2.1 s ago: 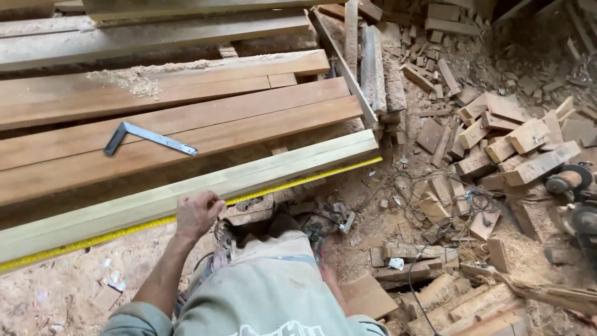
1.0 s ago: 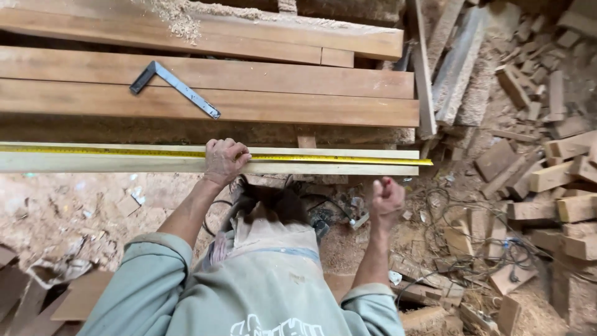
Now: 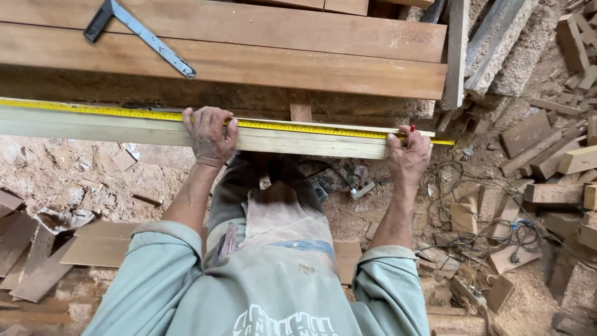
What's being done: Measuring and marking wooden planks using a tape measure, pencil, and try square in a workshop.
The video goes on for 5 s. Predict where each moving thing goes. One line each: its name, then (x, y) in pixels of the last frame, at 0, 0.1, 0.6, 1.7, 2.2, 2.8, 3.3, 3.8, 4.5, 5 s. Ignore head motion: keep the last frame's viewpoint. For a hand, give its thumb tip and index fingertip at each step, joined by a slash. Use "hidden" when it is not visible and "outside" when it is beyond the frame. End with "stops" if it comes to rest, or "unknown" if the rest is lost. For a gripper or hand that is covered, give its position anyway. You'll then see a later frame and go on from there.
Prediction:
yellow measuring tape strip: (219, 120) (219, 121) (226, 122) (221, 111) (220, 116) (215, 117) (213, 116) stops
right hand: (389, 138)/(400, 130) (389, 138)/(400, 130) (391, 136)/(402, 131) (392, 117)/(397, 113) (396, 133)/(402, 128) (394, 132)/(404, 127) stops

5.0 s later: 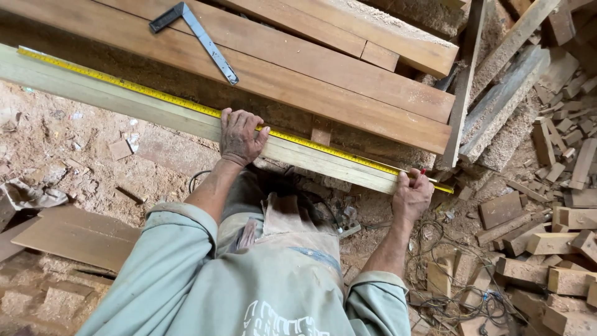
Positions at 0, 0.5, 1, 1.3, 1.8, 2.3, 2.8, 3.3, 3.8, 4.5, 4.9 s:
yellow measuring tape strip: (241, 122) (242, 123) (241, 123) (240, 123) (235, 121) (270, 135) (296, 140) (287, 138) (277, 132) (242, 123) (239, 120)
red and white pencil: (422, 174) (421, 174) (421, 175) (422, 174) (421, 174) (427, 175) (370, 155) (368, 156) (361, 151) (328, 138) (325, 136)
left hand: (269, 127)/(260, 123) (267, 128)/(260, 123) (265, 127)/(259, 123) (261, 127)/(261, 123) (260, 128)/(260, 123) (262, 128)/(262, 124) (304, 140)/(301, 136) (224, 118)/(221, 112) (202, 102)/(199, 99) (160, 91)/(154, 86) (152, 86)/(148, 84)
right hand: (402, 174)/(411, 172) (403, 175)/(412, 172) (402, 175)/(411, 172) (401, 175)/(411, 173) (401, 175)/(411, 173) (407, 176)/(414, 170) (362, 159)/(370, 161) (353, 161)/(361, 161) (347, 158)/(356, 153) (317, 149)/(320, 147) (315, 146)/(321, 145)

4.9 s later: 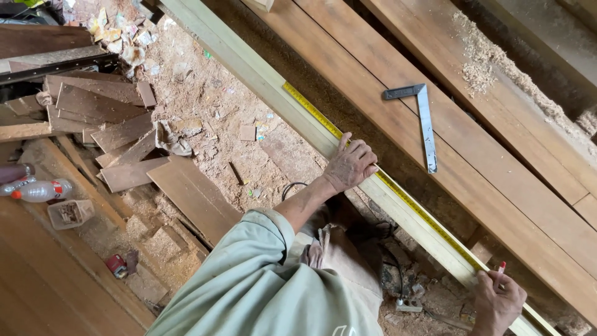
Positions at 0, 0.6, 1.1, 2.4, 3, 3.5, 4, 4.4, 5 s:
yellow measuring tape strip: (429, 221) (394, 199) (411, 212) (434, 232) (429, 230) (433, 237) (424, 223) (417, 219) (443, 234)
red and white pencil: (500, 272) (484, 261) (491, 270) outside outside (551, 324) (525, 293) (449, 235) (502, 278)
left hand: (378, 166)/(372, 160) (368, 172)/(362, 164) (375, 175)/(362, 151) (372, 171)/(353, 147) (369, 169)/(351, 146) (355, 162)/(347, 147) (373, 174)/(359, 153) (357, 164)/(344, 141) (303, 123)/(291, 101)
right hand: (482, 274)/(489, 275) (468, 271)/(479, 271) (482, 275)/(488, 277) outside outside outside (507, 297)/(517, 291) (443, 240)/(443, 246) (485, 275)/(490, 284)

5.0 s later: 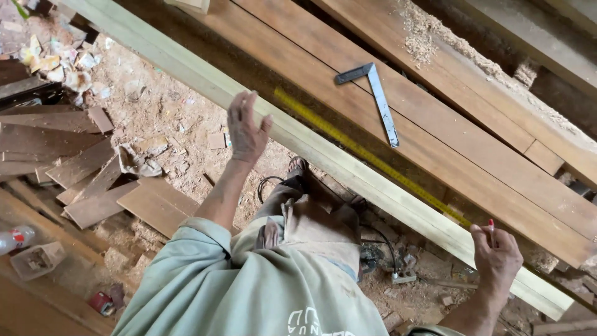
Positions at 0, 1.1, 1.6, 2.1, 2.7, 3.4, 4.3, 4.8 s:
yellow measuring tape strip: (429, 199) (461, 228) (461, 229) (460, 226) (459, 225) (473, 234) (477, 234) (470, 231)
red and white pencil: (491, 230) (506, 244) (513, 245) (511, 244) (511, 243) (509, 244) (548, 267) (551, 272)
left hand: (270, 111)/(253, 91) (331, 142)/(338, 138) (335, 142)/(338, 139) (333, 143)/(336, 139) (332, 143)/(335, 139) (338, 141)/(334, 127) (331, 136)/(312, 117) (326, 134)/(310, 117)
right hand: (475, 230)/(481, 237) (489, 250)/(499, 252) (493, 249)/(502, 251) (492, 249)/(501, 248) (492, 248)/(499, 248) (487, 244)/(500, 246) (523, 266)/(537, 269) (531, 271)/(536, 269)

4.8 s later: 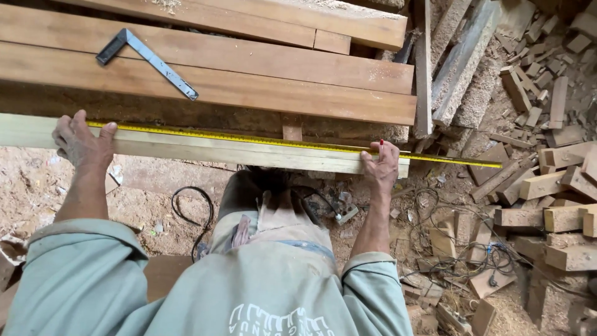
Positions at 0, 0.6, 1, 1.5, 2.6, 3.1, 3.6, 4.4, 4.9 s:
yellow measuring tape strip: (298, 145) (300, 144) (292, 144) (290, 144) (291, 145) (291, 144) (294, 144) (281, 145) (285, 145)
red and white pencil: (382, 145) (396, 148) (390, 141) (394, 139) (391, 141) (391, 140) (393, 142) (397, 146) (390, 145)
left hand: (112, 124)/(83, 115) (111, 123)/(85, 115) (110, 123)/(84, 116) (110, 124)/(82, 116) (112, 122)/(84, 116) (111, 124)/(83, 117) (108, 127)/(82, 117) (115, 126)/(88, 116) (118, 125)/(100, 115)
right hand: (367, 152)/(371, 148) (381, 156)/(380, 146) (380, 152)/(380, 147) (375, 152)/(379, 146) (375, 154)/(380, 149) (375, 154)/(379, 148) (375, 155)/(379, 150) stops

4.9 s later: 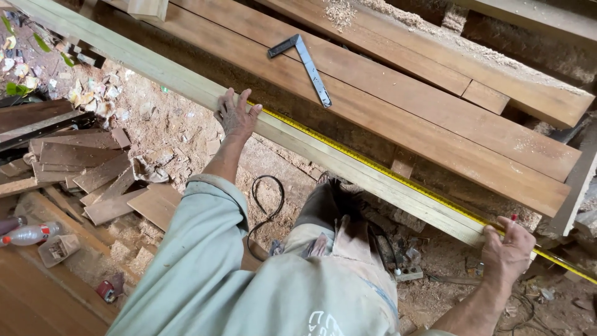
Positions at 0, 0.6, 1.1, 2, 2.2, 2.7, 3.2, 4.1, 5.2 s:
yellow measuring tape strip: (392, 174) (439, 198) (440, 200) (439, 199) (435, 197) (436, 200) (439, 202) (446, 202) (445, 202)
red and white pencil: (513, 220) (505, 217) (515, 221) (520, 223) (520, 222) (521, 229) (523, 234) (527, 234) (528, 235)
left hand: (260, 103)/(250, 91) (281, 119)/(274, 110) (290, 120)/(284, 115) (291, 119)/(284, 115) (292, 119)/(284, 115) (285, 117)/(275, 113) (282, 117)/(277, 113) stops
right hand: (490, 229)/(496, 220) (494, 228)/(503, 223) (496, 229)/(502, 227) (498, 229)/(505, 228) (498, 228)/(504, 227) (502, 231)/(506, 230) (506, 232)/(509, 233) (508, 230)/(515, 232) (509, 228)/(517, 233)

